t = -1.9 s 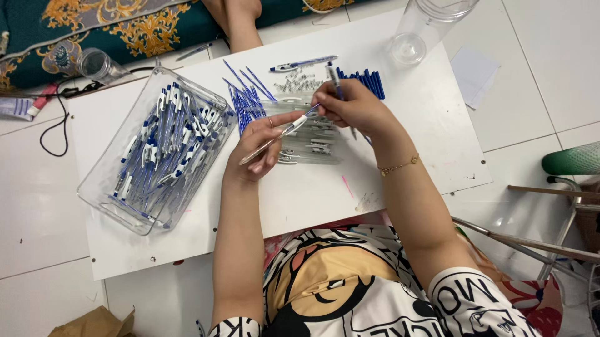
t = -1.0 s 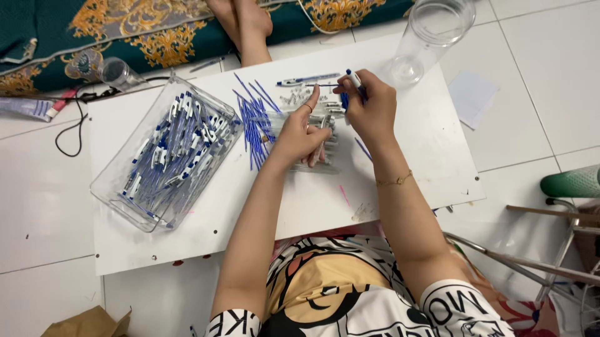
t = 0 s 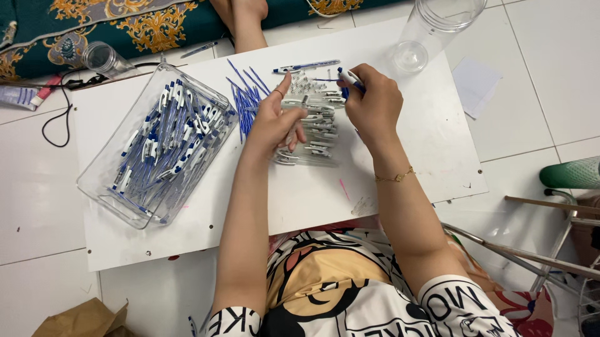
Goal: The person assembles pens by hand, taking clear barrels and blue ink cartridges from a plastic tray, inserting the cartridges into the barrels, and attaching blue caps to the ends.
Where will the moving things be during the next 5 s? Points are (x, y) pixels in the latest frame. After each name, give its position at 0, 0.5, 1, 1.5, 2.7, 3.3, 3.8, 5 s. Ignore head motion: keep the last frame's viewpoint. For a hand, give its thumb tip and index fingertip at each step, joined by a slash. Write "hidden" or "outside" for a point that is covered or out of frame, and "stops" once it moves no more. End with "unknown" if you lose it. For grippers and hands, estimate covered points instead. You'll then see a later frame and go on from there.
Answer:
blue and white retractable pen: (356, 83) (338, 88) (341, 87) (344, 86) (347, 87) (343, 90) (343, 85) (329, 119)
clear pen barrel with white clip: (297, 122) (233, 154) (235, 165) (244, 156) hidden hidden hidden hidden
thin blue ink refill: (333, 80) (311, 82) hidden hidden hidden hidden hidden hidden
clear pen barrel with white clip: hidden hidden hidden hidden hidden hidden (270, 101) (271, 114)
left hand: (305, 115)/(289, 79) (238, 149)/(233, 135) (238, 164)/(234, 153) (248, 158)/(245, 147) (229, 112)/(227, 94) (166, 119)/(159, 120) (265, 102)/(281, 104) (271, 113)/(280, 105)
right hand: (352, 84)/(344, 82) (315, 83)/(330, 81) (267, 140)/(258, 140) (341, 80)/(332, 71) (342, 68)/(349, 88) (334, 72)/(336, 85) (338, 67)/(320, 75) (303, 103)/(304, 109)

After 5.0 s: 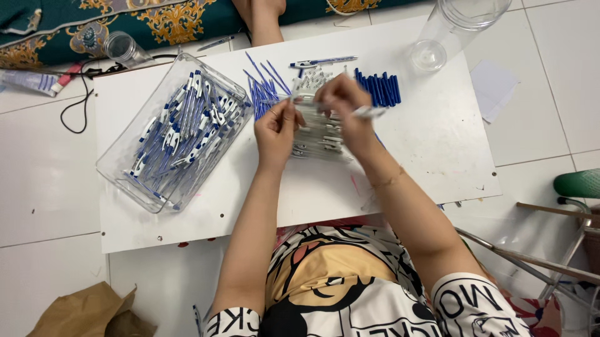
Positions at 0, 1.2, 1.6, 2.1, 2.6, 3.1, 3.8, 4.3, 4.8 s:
blue and white retractable pen: (349, 110) (361, 85) (334, 101) (330, 105) (370, 80) (393, 66) (381, 75) (337, 109) (373, 82)
clear pen barrel with white clip: (290, 105) (293, 109) (283, 115) (287, 117) (299, 122) (306, 128) (300, 125) (304, 142) (298, 135)
blue pen end cap: hidden (296, 76) (295, 82) (293, 77) (314, 76) (366, 62) hidden hidden hidden
left hand: (291, 103)/(299, 96) (292, 108)/(297, 113) (282, 108)/(298, 106) (285, 108)/(297, 106) (299, 115)/(312, 116) (309, 120)/(322, 123) (303, 112)/(313, 118) (313, 124)/(317, 125) (308, 121)/(312, 124)
right hand: (324, 94)/(325, 100) (367, 56)/(336, 85) (317, 98)/(314, 95) (310, 96)/(309, 99) (355, 66)/(340, 88) (365, 56)/(364, 66) (375, 79)/(392, 89) (317, 99)/(317, 117) (358, 67)/(355, 80)

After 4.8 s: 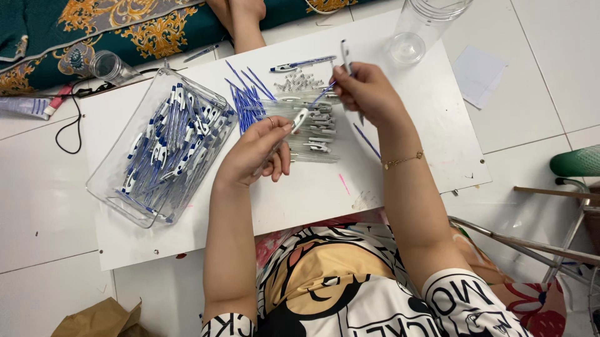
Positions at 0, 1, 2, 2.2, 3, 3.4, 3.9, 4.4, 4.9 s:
blue and white retractable pen: (352, 81) (363, 57) (352, 63) (362, 60) (370, 55) (368, 57) (295, 121) (257, 159) (331, 76)
clear pen barrel with white clip: (281, 140) (303, 93) (310, 92) (311, 88) (243, 71) (194, 119) (217, 168) (219, 173) (272, 133)
thin blue ink refill: (316, 100) (332, 69) (332, 75) (338, 68) (344, 63) (338, 67) (278, 110) hidden hidden
left hand: (289, 126)/(295, 128) (307, 88)/(305, 93) (316, 85)/(315, 87) (315, 84)/(315, 87) (247, 67)/(256, 73) (192, 116)/(202, 130) (216, 168)/(225, 167) (219, 171)/(228, 171) (277, 137)/(277, 126)
right hand: (334, 67)/(334, 80) (347, 57)/(347, 68) (342, 64)/(347, 75) (352, 58)/(355, 70) (359, 53)/(364, 67) (358, 51)/(359, 66) (289, 121)/(283, 111) (258, 148)/(255, 149) (317, 69)/(323, 73)

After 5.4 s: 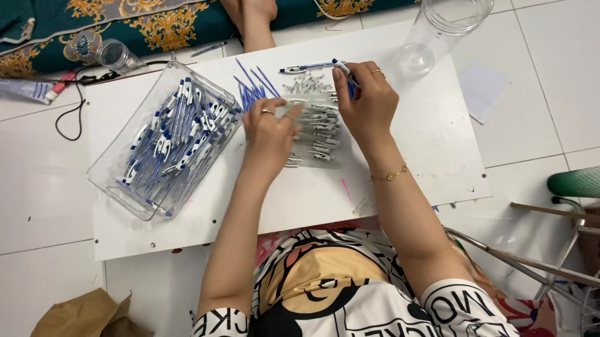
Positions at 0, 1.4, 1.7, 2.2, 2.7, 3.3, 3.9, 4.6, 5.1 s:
blue and white retractable pen: (349, 75) (325, 113) (342, 104) (316, 121) (346, 117) (325, 111) (333, 105) (322, 102) (307, 127)
clear pen barrel with white clip: hidden (211, 90) (268, 101) (276, 105) (279, 115) (286, 153) (280, 148) (266, 129) (270, 130)
blue pen end cap: hidden hidden (257, 73) (272, 78) (277, 82) hidden hidden (291, 94) (280, 89)
left hand: (295, 127)/(300, 105) (218, 101)/(233, 96) (268, 100)/(281, 96) (278, 110)/(289, 108) (282, 119)/(291, 120) (299, 144)/(309, 137) (288, 141)/(306, 131) (273, 115)/(289, 111) (279, 120)/(281, 106)
right hand: (338, 68)/(340, 70) (299, 108)/(322, 109) (370, 79)/(310, 85) (291, 109)/(291, 109) (314, 101)/(312, 119) (302, 98)/(315, 134) (302, 100)/(328, 120) (304, 90)/(302, 102) (286, 112)/(293, 117)

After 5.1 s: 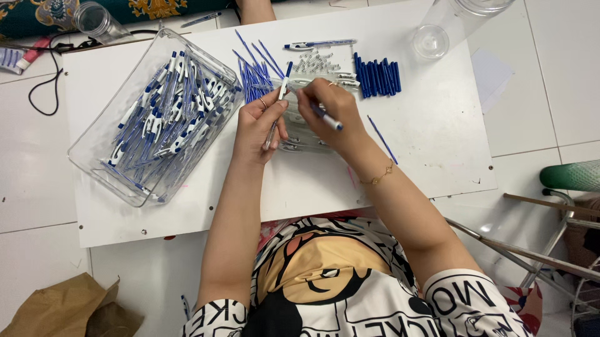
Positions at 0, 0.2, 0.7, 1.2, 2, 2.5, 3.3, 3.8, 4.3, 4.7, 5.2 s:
blue and white retractable pen: (319, 111) (361, 91) (395, 58) (434, 49) (429, 45) (419, 52) (372, 56) (422, 41) (385, 61) (374, 62) (387, 53)
clear pen barrel with white clip: (276, 113) (278, 118) (292, 128) (291, 124) (281, 114) hidden hidden hidden hidden hidden hidden
blue pen end cap: (289, 68) (304, 67) (365, 58) (405, 52) (401, 54) (394, 57) (351, 77) hidden hidden hidden hidden
thin blue ink refill: hidden hidden (337, 81) (376, 73) (375, 79) (368, 83) (340, 102) (273, 122) (242, 126) (239, 124) (236, 122)
left hand: (286, 103)/(288, 88) (288, 108)/(299, 89) (304, 121)/(320, 107) (303, 117)/(316, 105) (296, 84)/(301, 86) (310, 113)/(318, 112) (335, 119)/(334, 110) (269, 127)/(267, 121) (225, 77)/(229, 102) (255, 91)/(246, 104) (174, 94)/(180, 105)
right hand: (297, 94)/(304, 100) (351, 63)/(332, 85) (385, 31)/(369, 52) (431, 19)/(416, 41) (422, 22)/(408, 42) (413, 24)/(399, 46) (356, 44)/(350, 65) (413, 23)/(395, 44) (375, 61)/(390, 81) (364, 65)/(381, 75) (382, 53)/(386, 63)

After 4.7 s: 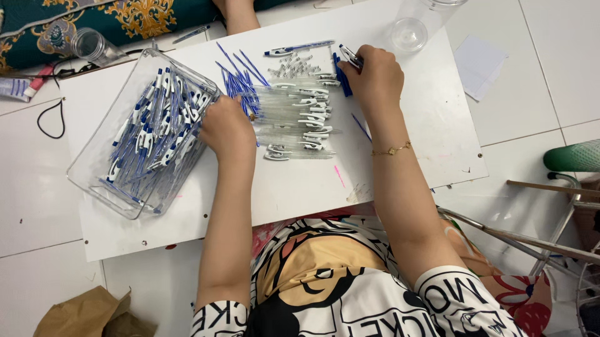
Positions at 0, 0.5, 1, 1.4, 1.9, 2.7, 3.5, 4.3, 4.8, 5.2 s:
blue and white retractable pen: (352, 59) (363, 48) (357, 51) (359, 47) (309, 78) (312, 81) (293, 117) (352, 60) (330, 70) (322, 79)
clear pen with white clip and blue cap: hidden hidden (138, 126) (94, 77) (277, 106) (264, 76) (262, 74) (299, 102) (273, 89) (277, 87)
left hand: (238, 98)/(232, 112) (155, 108)/(162, 118) (159, 127)/(162, 129) (77, 116)/(95, 121) (290, 97)/(300, 100) (261, 81)/(276, 73) (265, 84)/(271, 73) (298, 110)/(310, 112) (271, 89)/(282, 87) (278, 89)/(286, 88)
right hand: (343, 63)/(361, 70) (358, 49)/(362, 58) (352, 49)/(362, 67) (350, 40)/(358, 58) (305, 68)/(298, 80) (290, 77)/(294, 74) (276, 105)/(278, 106) (332, 38)/(342, 78) (311, 56)/(300, 65) (295, 73)/(294, 72)

